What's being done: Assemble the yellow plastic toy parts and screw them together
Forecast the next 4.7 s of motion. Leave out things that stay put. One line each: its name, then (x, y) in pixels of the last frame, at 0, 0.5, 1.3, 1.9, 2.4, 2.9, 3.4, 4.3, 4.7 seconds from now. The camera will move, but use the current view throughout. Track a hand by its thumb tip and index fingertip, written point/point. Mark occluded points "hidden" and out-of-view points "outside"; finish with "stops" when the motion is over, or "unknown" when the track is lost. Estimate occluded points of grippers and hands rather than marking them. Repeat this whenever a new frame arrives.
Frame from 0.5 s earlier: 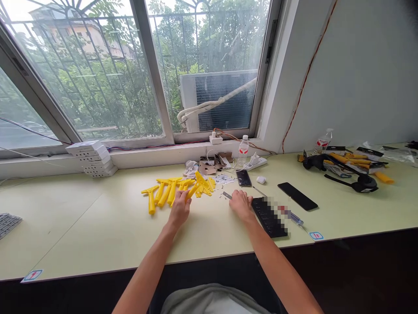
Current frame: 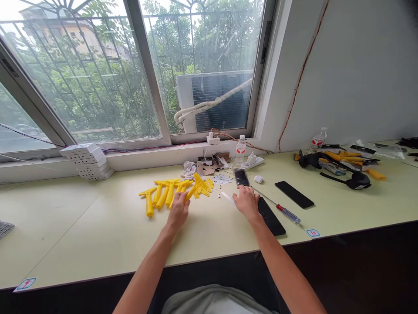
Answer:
yellow T-shaped plastic scraper handle: (193, 189) (195, 190) (198, 197) (196, 212) (195, 215) (197, 217) (196, 221) (197, 223) (203, 230)
thin metal blade: (227, 197) (227, 197) (225, 194) (227, 187) (235, 179) (219, 188) (212, 200) (213, 204) (215, 207)
left hand: (187, 199)/(190, 192) (191, 200)/(194, 194) (201, 200)/(200, 196) (208, 202)/(208, 201) (207, 204)/(206, 202) (208, 207)/(209, 202) (207, 212)/(213, 200) (211, 210)/(214, 204) (200, 201)/(201, 201)
right hand: (236, 194)/(238, 190) (276, 227)/(272, 204) (232, 197)/(229, 195) (231, 191)/(229, 191) (237, 182)/(236, 183) (218, 188)/(219, 188) (211, 201)/(210, 198) (212, 206)/(209, 203) (217, 209)/(213, 208)

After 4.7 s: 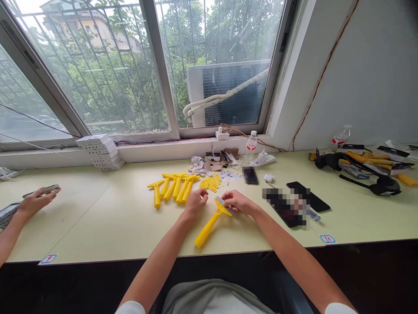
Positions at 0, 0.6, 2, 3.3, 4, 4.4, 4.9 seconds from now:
yellow T-shaped plastic scraper handle: (210, 225) (210, 223) (207, 215) (207, 216) stops
left hand: (207, 196)/(208, 196) (203, 187)/(201, 185) (220, 195)/(215, 199) (222, 199)/(221, 191) (220, 197)/(219, 190) (217, 193)/(214, 189) (210, 188)/(206, 189)

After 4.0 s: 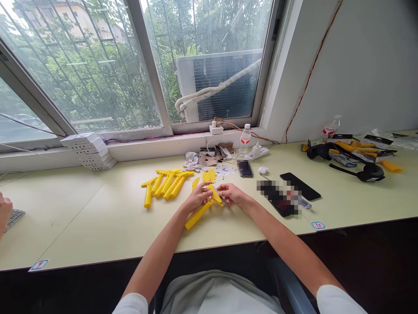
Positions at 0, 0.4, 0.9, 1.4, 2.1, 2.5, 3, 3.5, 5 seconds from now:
small yellow plastic clamp plate: (213, 191) (211, 189) (205, 188) (215, 197) (217, 201) (217, 201) (216, 197) stops
left hand: (215, 192)/(214, 185) (212, 188)/(209, 185) (205, 183)/(201, 185) (215, 190)/(212, 189) (215, 192)/(214, 189) (215, 192)/(213, 187) (217, 195)/(215, 197) stops

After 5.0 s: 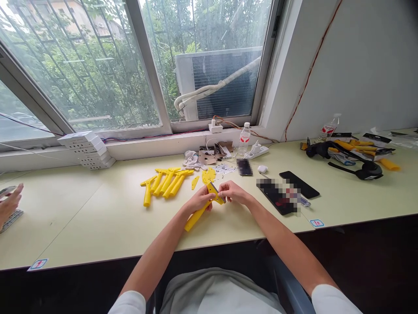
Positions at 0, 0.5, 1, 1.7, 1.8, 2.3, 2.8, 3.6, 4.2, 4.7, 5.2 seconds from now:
yellow T-shaped plastic scraper handle: (199, 213) (199, 212) (200, 213) (196, 209) (196, 209) (195, 202) (195, 202) (198, 193) (202, 197) stops
thin metal blade: (216, 190) (216, 190) (215, 189) (211, 185) (210, 183) (203, 178) (202, 177) hidden hidden hidden hidden
small yellow plastic clamp plate: (215, 194) (215, 193) (214, 193) (209, 187) (208, 186) (201, 180) (201, 180) hidden hidden hidden hidden
left hand: (219, 195)/(214, 195) (218, 195)/(214, 195) (217, 197)/(214, 193) (212, 192)/(209, 186) (211, 190)/(208, 186) (205, 184)/(202, 183) (205, 183)/(201, 184) (215, 198)/(213, 194) (216, 205)/(213, 201) stops
right hand: (218, 196)/(220, 198) (219, 195)/(220, 196) (216, 199)/(220, 196) (229, 183)/(227, 183) (230, 186)/(227, 184) (222, 187)/(223, 188) (226, 186)/(225, 188) (220, 184)/(220, 184) (219, 196)/(218, 196) stops

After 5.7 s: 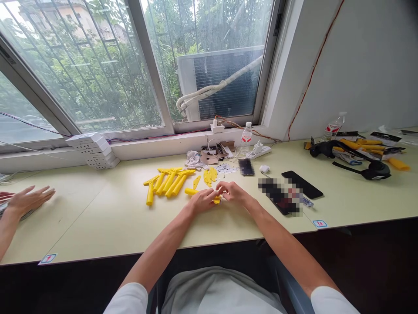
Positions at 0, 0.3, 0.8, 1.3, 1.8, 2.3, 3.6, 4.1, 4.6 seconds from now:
screwdriver with red and blue handle: (295, 194) (295, 194) (293, 197) (266, 183) (228, 163) (234, 172) (233, 171) (233, 171) (229, 171)
right hand: (224, 195)/(216, 192) (241, 183)/(237, 181) (301, 203)/(304, 199) unknown

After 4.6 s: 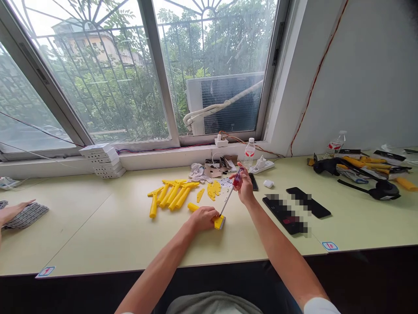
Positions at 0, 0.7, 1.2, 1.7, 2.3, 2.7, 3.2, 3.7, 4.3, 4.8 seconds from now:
thin metal blade: (223, 223) (221, 217) (221, 219) (223, 222) (226, 226) (226, 226) (227, 227) stops
left hand: (214, 219)/(217, 218) (217, 217)/(218, 215) (218, 219)/(218, 216) (217, 221)/(219, 217) (221, 226)/(220, 222) (222, 226)/(220, 222) (219, 223)/(220, 223) (221, 226)/(221, 224) (218, 225)/(221, 224) (218, 225)/(221, 223)
right hand: (241, 171)/(238, 164) (239, 174)/(239, 175) (238, 175)/(239, 172) (236, 175)/(237, 170) (234, 177)/(237, 170) (232, 178)/(236, 172) (230, 177)/(236, 171) (232, 177)/(239, 172) (233, 176)/(237, 172) (234, 175)/(238, 172)

